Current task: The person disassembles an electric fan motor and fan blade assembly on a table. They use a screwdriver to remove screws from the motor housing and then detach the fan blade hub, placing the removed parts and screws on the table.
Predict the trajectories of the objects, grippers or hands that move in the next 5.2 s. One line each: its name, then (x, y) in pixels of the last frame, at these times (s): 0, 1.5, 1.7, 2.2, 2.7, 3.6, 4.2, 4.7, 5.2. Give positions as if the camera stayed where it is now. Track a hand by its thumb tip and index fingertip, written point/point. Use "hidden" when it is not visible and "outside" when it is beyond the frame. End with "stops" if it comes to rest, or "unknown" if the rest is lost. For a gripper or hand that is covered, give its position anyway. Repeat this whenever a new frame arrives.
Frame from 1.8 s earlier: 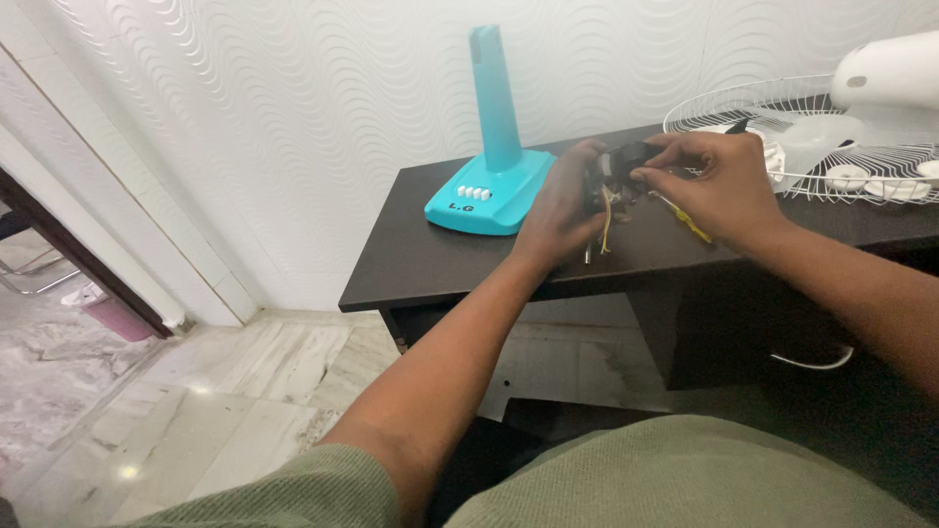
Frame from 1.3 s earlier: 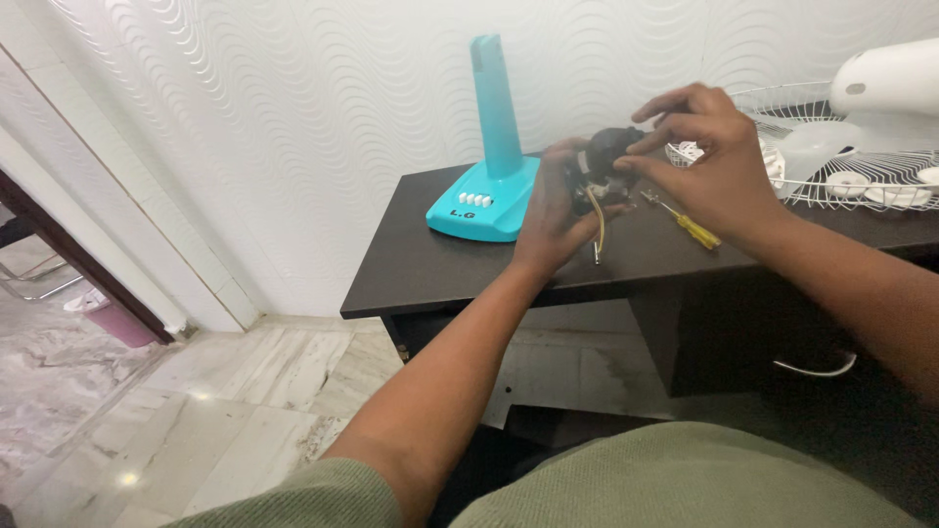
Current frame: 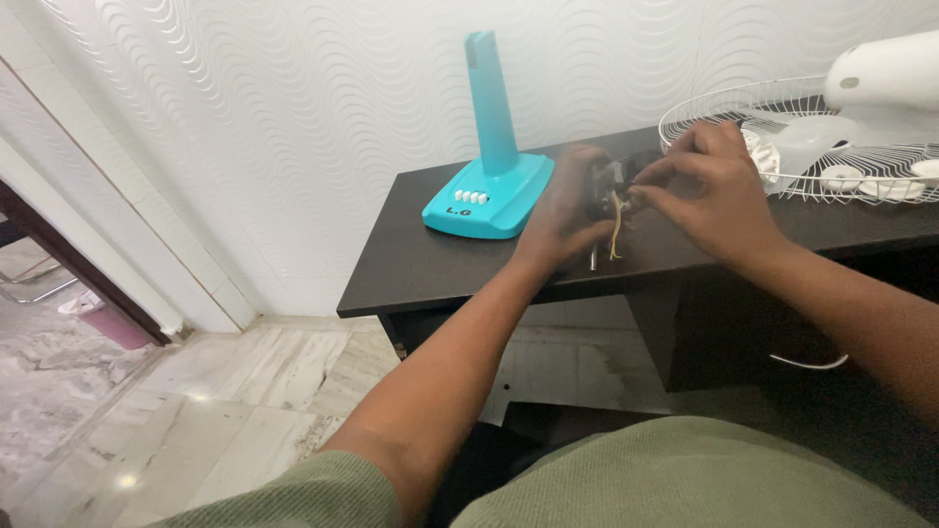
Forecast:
yellow screwdriver: hidden hidden hidden (671, 210) (716, 167) (712, 178) (711, 179) stops
left hand: (616, 230)/(602, 157) (618, 227)/(611, 151) (619, 227)/(615, 148) (620, 225)/(622, 144) (626, 223)/(637, 141) (627, 224)/(642, 165) stops
right hand: (637, 200)/(646, 186) (638, 193)/(649, 181) (644, 199)/(650, 187) (683, 217)/(711, 188) (724, 179)/(728, 161) (730, 186)/(719, 172) (729, 185)/(717, 175) (722, 173)/(721, 179) (717, 180)/(727, 179)

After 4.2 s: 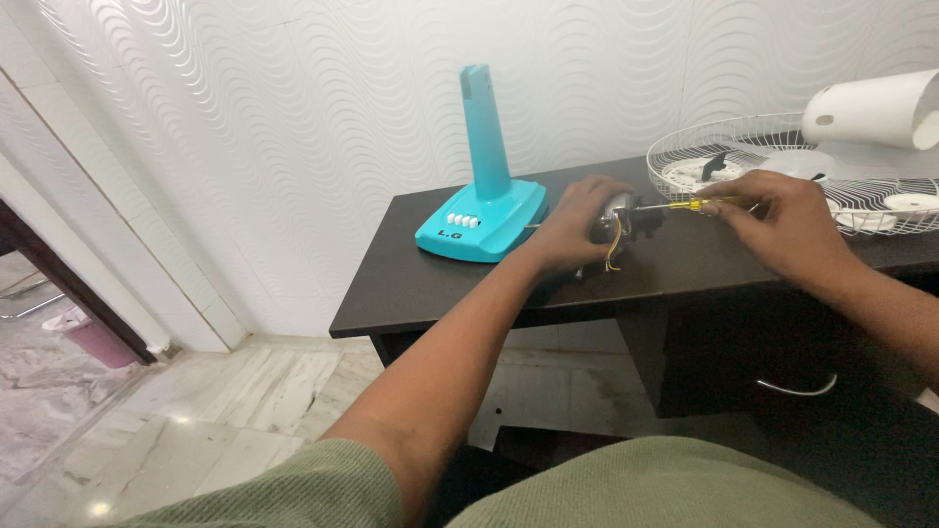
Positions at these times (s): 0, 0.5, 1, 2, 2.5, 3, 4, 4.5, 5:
right hand: (712, 211)/(701, 202) (706, 201)/(705, 206) (701, 206)/(710, 207) (704, 222)/(713, 191) (708, 212)/(719, 195) (701, 198)/(710, 188) (695, 212)/(702, 187) (695, 210)/(702, 195) (690, 201)/(699, 198)

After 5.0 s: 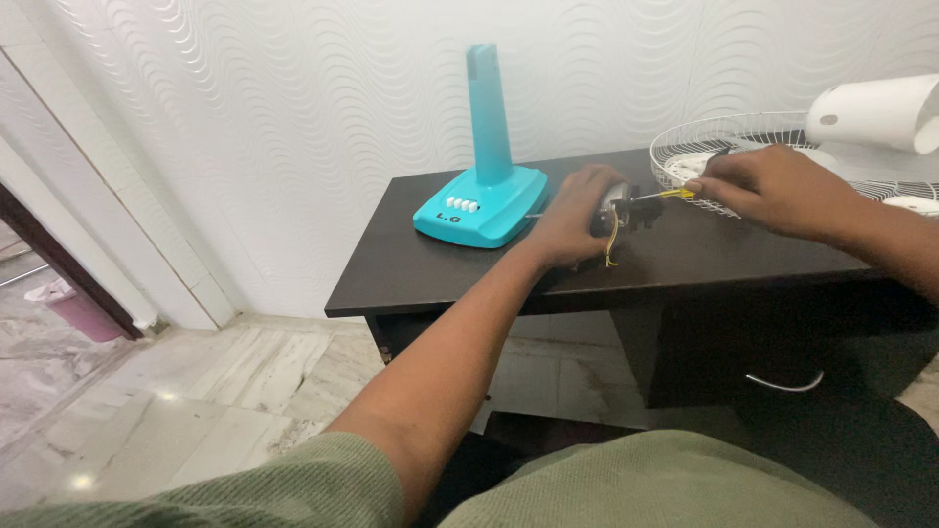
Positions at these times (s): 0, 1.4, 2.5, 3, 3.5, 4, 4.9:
metal fan motor: (616, 207) (617, 207) (619, 212) (622, 210) (622, 213) (587, 162) (558, 172)
yellow screwdriver: (687, 192) (691, 185) (682, 204) (681, 201) (685, 204) (707, 212) (688, 223)
left hand: (617, 242)/(624, 180) (619, 230)/(622, 177) (626, 237)/(630, 186) (625, 235)/(628, 183) (623, 242)/(629, 187) (615, 180)/(577, 146) (517, 153)/(571, 154)
right hand: (698, 192)/(706, 189) (679, 195)/(695, 195) (689, 222)/(689, 195) (679, 217)/(690, 215) (689, 210)/(695, 209) (708, 225)/(721, 211) (678, 241)/(685, 232)

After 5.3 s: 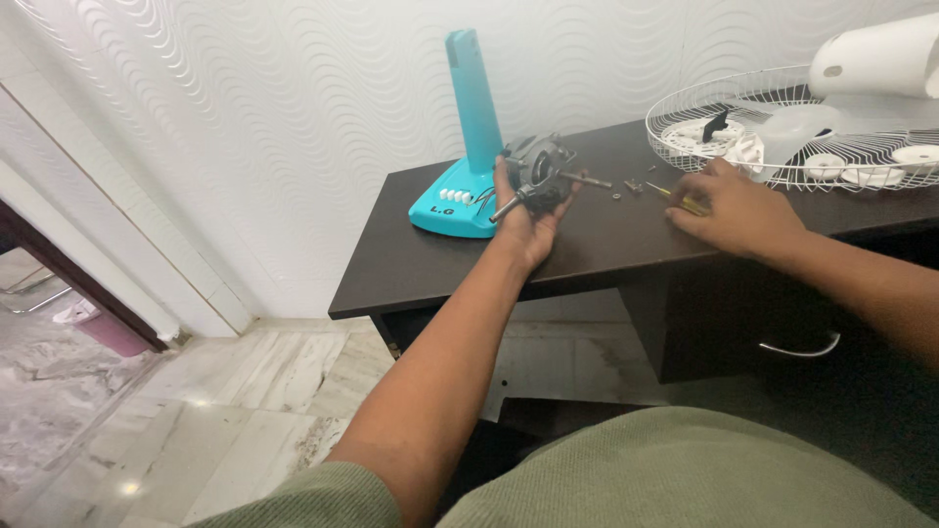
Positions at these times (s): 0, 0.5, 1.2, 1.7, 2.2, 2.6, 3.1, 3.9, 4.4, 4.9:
metal fan motor: (537, 173) (548, 165) (569, 164) (583, 161) (585, 179) (567, 173) (554, 174) (552, 173) stops
round white perforated motor cover: (701, 138) (701, 138) (701, 138) (701, 138) (701, 138) (701, 138) (701, 138) (701, 138) (677, 135) (642, 27)
black gearbox piece with white knob: (716, 126) (716, 126) (716, 126) (716, 126) (715, 126) (715, 127) (715, 127) (772, 121) (767, 124) (760, 129)
left hand: (497, 156)/(551, 155) (503, 144)/(559, 145) (529, 145)/(570, 144) (558, 155)/(563, 153) (606, 230)/(562, 120) (589, 210)/(548, 133) (584, 205)/(537, 138) (582, 203)/(533, 137) (581, 203)/(536, 138) (582, 206)/(540, 146)
right hand: (673, 220)/(683, 207) (600, 214)/(619, 147) (574, 213)/(595, 125) (594, 208)/(582, 112) (624, 194)/(571, 144) (616, 173)/(566, 101) (722, 143)/(730, 132) (786, 109)/(796, 100) (707, 156)/(707, 139) (714, 34)/(712, 41)

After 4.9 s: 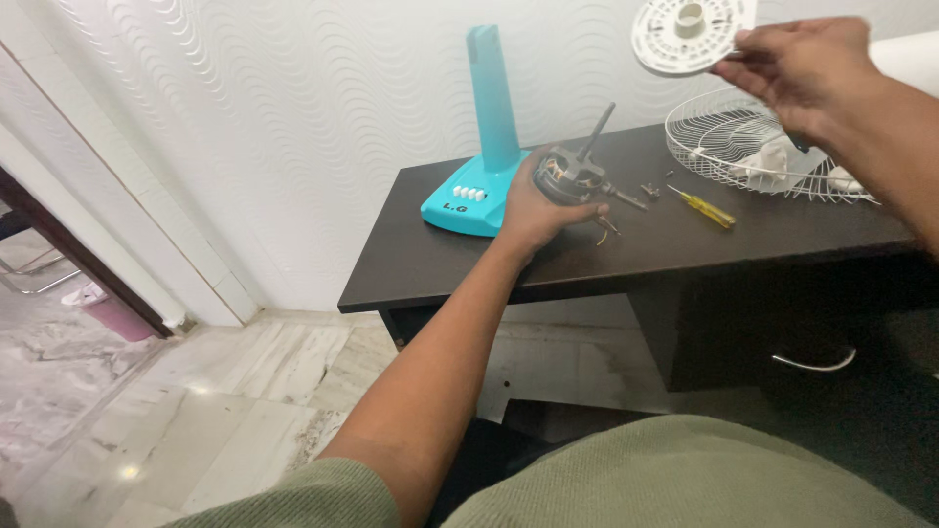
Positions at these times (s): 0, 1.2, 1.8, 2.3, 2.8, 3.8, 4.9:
round white perforated motor cover: (690, 26) (577, 167) (568, 174) stops
left hand: (604, 211)/(563, 147) (605, 210)/(555, 148) (600, 218)/(553, 149) (596, 211)/(567, 155) (595, 218)/(560, 151) (598, 221)/(535, 130) (597, 217)/(531, 127)
right hand: (749, 39)/(746, 46) (599, 183)/(625, 110) (585, 182)/(569, 151) (581, 196)/(566, 149) (567, 184)/(569, 157) (578, 189)/(578, 164) (577, 190)/(577, 161)

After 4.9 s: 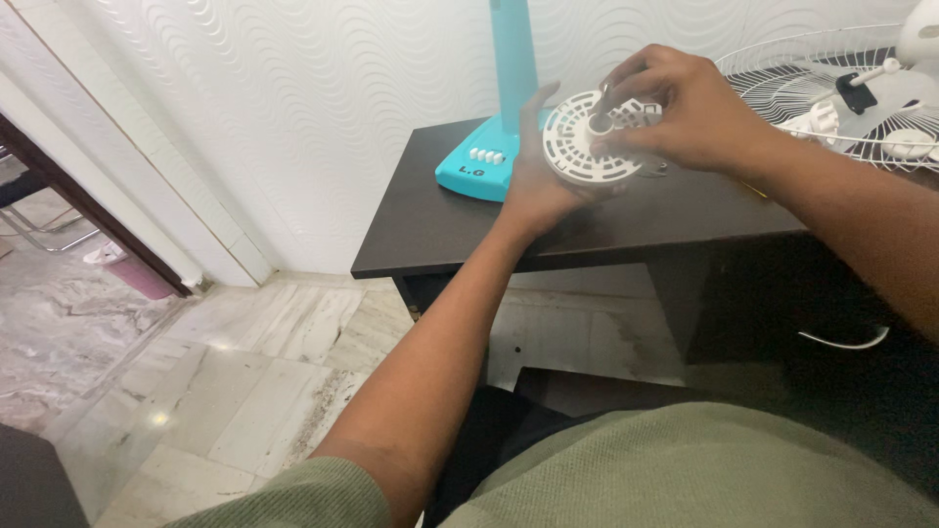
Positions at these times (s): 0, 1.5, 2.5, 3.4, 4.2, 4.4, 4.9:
left hand: (624, 188)/(551, 83) (625, 184)/(555, 85) (623, 184)/(572, 101) (615, 187)/(576, 103) (612, 188)/(577, 116) (608, 188)/(576, 123) (599, 180)/(554, 121)
right hand: (602, 157)/(603, 123) (607, 145)/(607, 112) (605, 154)/(606, 118) (603, 169)/(604, 129) (599, 166)/(598, 78) (597, 165)/(596, 77) (680, 83)/(659, 58)

